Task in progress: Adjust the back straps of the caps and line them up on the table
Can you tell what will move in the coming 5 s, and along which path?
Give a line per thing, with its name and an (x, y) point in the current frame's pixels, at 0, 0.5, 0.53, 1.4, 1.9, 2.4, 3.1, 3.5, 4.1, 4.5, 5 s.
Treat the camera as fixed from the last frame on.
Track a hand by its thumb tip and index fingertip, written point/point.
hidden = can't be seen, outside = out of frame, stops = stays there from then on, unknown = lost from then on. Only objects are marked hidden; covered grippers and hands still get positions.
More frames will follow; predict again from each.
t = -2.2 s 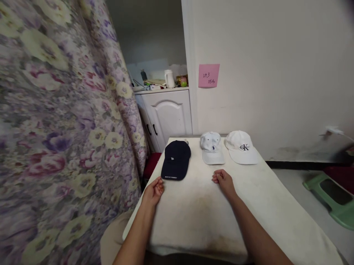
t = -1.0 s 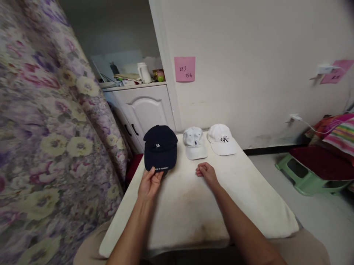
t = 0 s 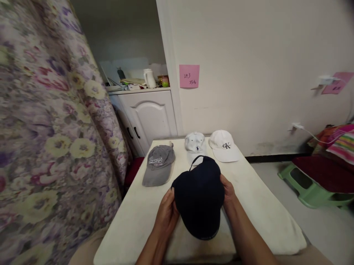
navy baseball cap: (199, 196) (205, 201) (205, 202) (208, 257) (207, 258) outside outside (200, 258) outside stops
left hand: (179, 190)/(180, 185) (174, 184)/(172, 179) (174, 186)/(171, 182) (179, 239)/(181, 233) (184, 239)/(183, 238) (193, 245)/(190, 244) (191, 239)/(195, 244) (177, 231)/(179, 238) (174, 237)/(178, 244) (176, 235)/(180, 243) (179, 234)/(182, 243)
right hand: (217, 176)/(212, 175) (236, 175)/(227, 170) (237, 177)/(228, 172) (239, 253)/(235, 247) (228, 228)/(228, 228) (201, 246)/(202, 236) (200, 225)/(202, 232) (217, 214)/(212, 215) (185, 242)/(183, 246) (187, 238)/(188, 244) (189, 237)/(189, 243)

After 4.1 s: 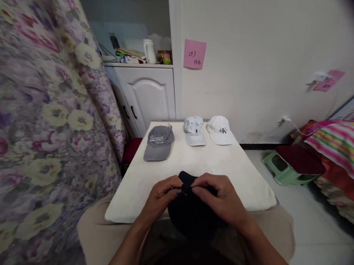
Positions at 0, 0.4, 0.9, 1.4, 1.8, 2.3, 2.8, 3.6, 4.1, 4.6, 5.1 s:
left hand: (183, 189)/(185, 195) (183, 188)/(186, 194) (186, 188)/(188, 194) (186, 189)/(188, 192) (187, 189)/(188, 192) (186, 189)/(188, 193) (187, 188)/(187, 194) (188, 191)/(188, 196) (191, 189)/(191, 194) (194, 191)/(195, 196) (195, 192)/(192, 199)
right hand: (194, 189)/(192, 192) (194, 188)/(194, 192) (196, 187)/(196, 191) (198, 186)/(197, 190) (197, 185)/(199, 189) (197, 184)/(199, 188) (196, 187)/(198, 191) (194, 190)/(196, 195) (197, 189)/(196, 192) (199, 189)/(201, 195) (202, 193)/(205, 198)

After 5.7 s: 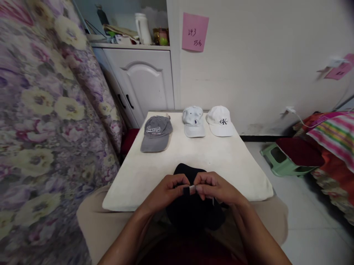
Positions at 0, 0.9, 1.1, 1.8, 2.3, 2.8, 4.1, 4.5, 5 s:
left hand: (192, 188)/(187, 194) (189, 191)/(190, 200) (189, 192)/(188, 200) (191, 193)/(184, 203) (190, 196)/(190, 202) (191, 194)/(189, 202) (190, 194)/(192, 197) (190, 192)/(191, 196) (191, 191)/(189, 197)
right hand: (195, 188)/(196, 191) (196, 191)/(199, 196) (198, 189)/(198, 193) (197, 193)/(200, 200) (199, 192)/(198, 196) (197, 195)/(200, 196) (198, 193)/(196, 193) (198, 191)/(195, 187) (195, 197)/(194, 194)

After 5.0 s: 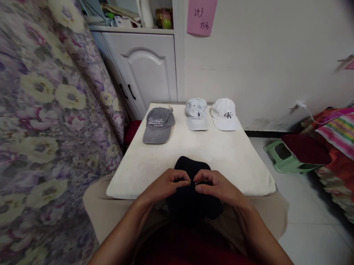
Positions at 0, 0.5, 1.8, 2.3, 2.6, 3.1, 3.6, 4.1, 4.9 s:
navy baseball cap: (193, 197) (194, 196) (193, 196) (192, 199) (192, 199) (193, 199) (194, 199) (199, 203) (200, 202)
left hand: (192, 184)/(189, 189) (191, 179)/(188, 190) (179, 186)/(175, 182) (182, 195)/(178, 190) (181, 192)/(177, 187) (182, 196)/(186, 193) (186, 197)/(183, 197) (199, 197)/(190, 199) (191, 195)/(190, 191)
right hand: (195, 189)/(195, 186) (195, 187)/(198, 187) (205, 186)/(201, 182) (204, 188)/(200, 183) (206, 215)/(191, 186) (217, 205)/(207, 196) (212, 194)/(212, 194) (200, 196)/(200, 195) (199, 190)/(202, 188)

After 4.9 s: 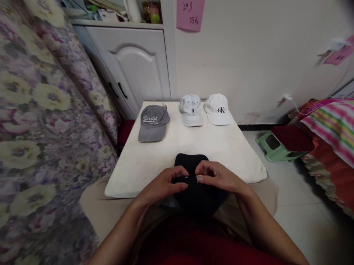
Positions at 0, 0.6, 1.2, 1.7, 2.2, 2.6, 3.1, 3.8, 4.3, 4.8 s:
left hand: (189, 186)/(188, 183) (188, 194)/(190, 175) (189, 182)/(188, 175) (189, 183)/(189, 176) (189, 181)/(189, 174) (191, 181)/(191, 174) (193, 181)/(193, 174) (193, 182)/(193, 175) (192, 183)/(193, 177) (193, 189)/(195, 180)
right hand: (196, 181)/(198, 179) (196, 185)/(196, 177) (196, 180)/(194, 174) (192, 182)/(194, 178) (194, 176)/(193, 176) (195, 172)/(198, 174) (197, 173)/(200, 175) (196, 174)/(198, 176) (202, 175)/(199, 175) (200, 183)/(202, 184)

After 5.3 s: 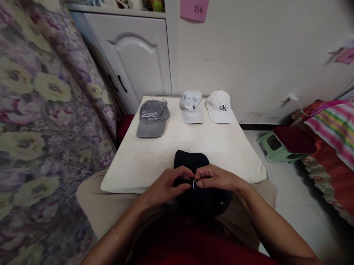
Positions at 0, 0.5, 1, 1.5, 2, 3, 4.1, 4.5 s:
navy baseball cap: (201, 191) (202, 191) (203, 190) (203, 185) (204, 186) (204, 183) (201, 194) (203, 197)
left hand: (189, 186)/(195, 179) (190, 185)/(196, 180) (192, 180)/(197, 178) (194, 175)/(198, 173) (198, 178)/(196, 180) (192, 165)/(179, 175) (185, 172)/(178, 178) (185, 180)/(192, 180)
right hand: (197, 186)/(198, 186) (196, 188)/(196, 188) (197, 184)/(199, 185) (198, 179)/(200, 181) (202, 176)/(202, 179) (231, 189)/(227, 184) (232, 175)/(230, 172) (235, 164)/(228, 164)

